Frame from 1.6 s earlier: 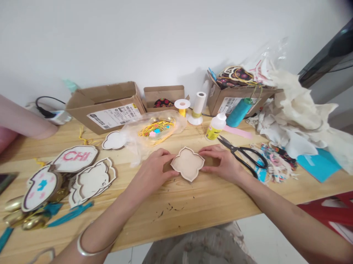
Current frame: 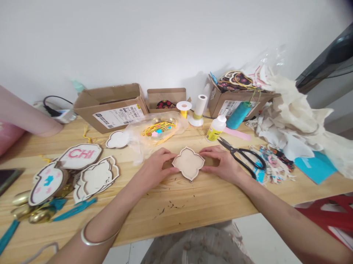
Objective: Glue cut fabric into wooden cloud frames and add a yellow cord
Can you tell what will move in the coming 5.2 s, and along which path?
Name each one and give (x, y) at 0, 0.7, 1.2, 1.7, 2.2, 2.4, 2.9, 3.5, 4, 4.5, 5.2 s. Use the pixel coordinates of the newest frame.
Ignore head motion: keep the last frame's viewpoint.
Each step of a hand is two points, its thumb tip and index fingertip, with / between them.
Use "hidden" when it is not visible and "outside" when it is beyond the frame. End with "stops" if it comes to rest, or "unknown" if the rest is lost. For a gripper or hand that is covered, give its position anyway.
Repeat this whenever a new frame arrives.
wooden cloud-shaped outline frame: (189, 164) (189, 162) (189, 164) (193, 155) (187, 151) (177, 139) (173, 135) (173, 137) (171, 137) (172, 137) (173, 134)
cream fabric cloud-shaped panel: (189, 164) (189, 163) (189, 165) (193, 156) (187, 152) (176, 141) (173, 136) (174, 137) (172, 138) (173, 137) (174, 135)
left hand: (181, 168)/(181, 159) (182, 169)/(180, 158) (183, 170)/(181, 159) (177, 165)/(180, 153) (176, 160)/(178, 141) (165, 150)/(166, 126) (162, 143)/(163, 126) (164, 146)/(163, 130) (162, 139)/(162, 127) (162, 139)/(154, 119) (159, 133)/(153, 119)
right hand: (200, 167)/(198, 156) (201, 166)/(198, 156) (201, 168)/(200, 156) (209, 162)/(206, 153) (200, 157)/(199, 143) (190, 146)/(190, 129) (184, 141)/(183, 127) (183, 144)/(180, 128) (186, 137)/(180, 129) (184, 138)/(183, 127) (184, 136)/(179, 131)

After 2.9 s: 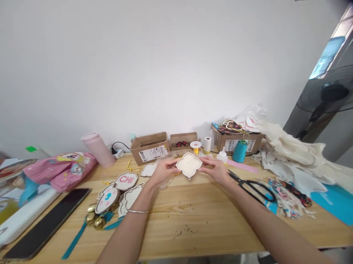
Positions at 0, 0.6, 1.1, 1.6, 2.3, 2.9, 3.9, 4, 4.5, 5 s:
wooden cloud-shaped outline frame: (189, 165) (189, 167) (188, 167) (189, 167) (189, 164) (188, 167) (190, 175) (191, 174) (192, 179) (189, 182)
cream fabric cloud-shaped panel: (189, 165) (189, 167) (188, 167) (189, 167) (189, 165) (188, 167) (190, 175) (191, 174) (192, 179) (189, 182)
left hand: (182, 171)/(182, 159) (183, 173)/(182, 162) (182, 167)/(182, 160) (182, 167)/(176, 154) (180, 163)/(176, 154) (181, 164)/(177, 154) (186, 166)/(181, 155) (187, 167)/(183, 156) (190, 168)/(187, 159) (188, 165)/(183, 158)
right hand: (197, 169)/(196, 159) (197, 172)/(194, 161) (198, 166)/(195, 161) (197, 167)/(196, 160) (197, 165)/(194, 162) (196, 168)/(192, 164) (195, 167)/(194, 167) (196, 166)/(194, 167) (195, 168)/(193, 170) (193, 171)/(190, 174)

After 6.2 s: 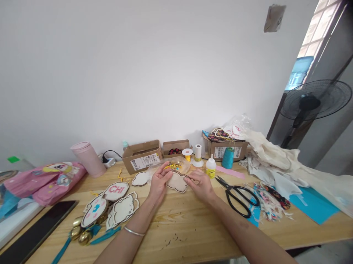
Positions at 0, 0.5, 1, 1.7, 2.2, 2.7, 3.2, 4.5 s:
wooden cloud-shaped outline frame: (178, 181) (180, 175) (180, 174) (180, 171) (180, 170) (180, 169) (180, 172) (184, 167)
cream fabric cloud-shaped panel: (178, 182) (180, 175) (180, 174) (180, 171) (180, 170) (180, 169) (180, 172) (184, 167)
left hand: (173, 171)/(169, 162) (173, 172)/(173, 166) (172, 170)/(173, 166) (180, 179)/(174, 167) (181, 180)/(178, 169) (182, 180)/(179, 170) (181, 179)/(179, 170) (169, 169)/(177, 170)
right hand: (184, 177)/(183, 181) (187, 173)/(185, 178) (184, 178)/(186, 185) (183, 180)/(187, 188) (181, 183)/(186, 188) (183, 180)/(186, 187) (186, 178)/(190, 183) (191, 178)/(192, 186)

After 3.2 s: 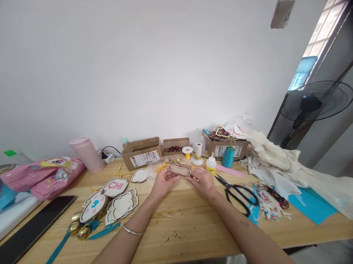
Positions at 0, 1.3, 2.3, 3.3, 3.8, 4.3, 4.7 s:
wooden cloud-shaped outline frame: (180, 169) (184, 165) (178, 177) (170, 172) (170, 171) (174, 175) (174, 176)
cream fabric cloud-shaped panel: (180, 169) (184, 165) (178, 177) (170, 172) (170, 171) (174, 175) (174, 176)
black-handled scissors: (234, 190) (234, 190) (236, 195) (255, 195) (223, 187) (192, 180) (193, 178)
left hand: (181, 177)/(179, 168) (169, 166)/(177, 168) (175, 172)/(181, 172) (171, 171)/(170, 164) (170, 169)/(171, 165) (173, 172)/(176, 168) (174, 172)/(177, 169)
right hand: (186, 175)/(190, 180) (192, 176)/(192, 184) (248, 200)/(246, 199) (255, 202)/(257, 194) unknown

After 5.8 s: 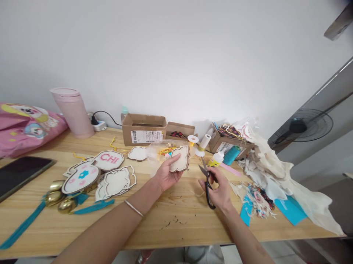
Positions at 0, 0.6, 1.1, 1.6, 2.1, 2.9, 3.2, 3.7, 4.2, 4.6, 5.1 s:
black-handled scissors: (207, 182) (203, 177) (204, 175) (208, 172) (204, 179) (205, 180) (211, 178) (207, 181) (205, 176) (206, 175) (210, 173)
right hand: (200, 178)/(203, 170) (204, 176)/(198, 167) (206, 175)/(200, 166) (201, 173)/(202, 166) (198, 178)/(199, 173) (202, 178)/(203, 181) (204, 175)/(203, 176) (202, 181)/(203, 170) (206, 176)/(202, 168) (207, 175)/(203, 167) (205, 175)/(205, 169)

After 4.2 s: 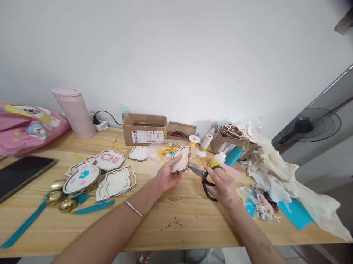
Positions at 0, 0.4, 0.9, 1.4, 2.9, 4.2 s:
black-handled scissors: (206, 177) (207, 176) (211, 175) (208, 184) (209, 179) (216, 173)
right hand: (207, 177)/(203, 169) (209, 177)/(204, 168) (206, 177)/(206, 170) (202, 181)/(202, 173) (203, 179)/(204, 171) (207, 169)/(207, 166)

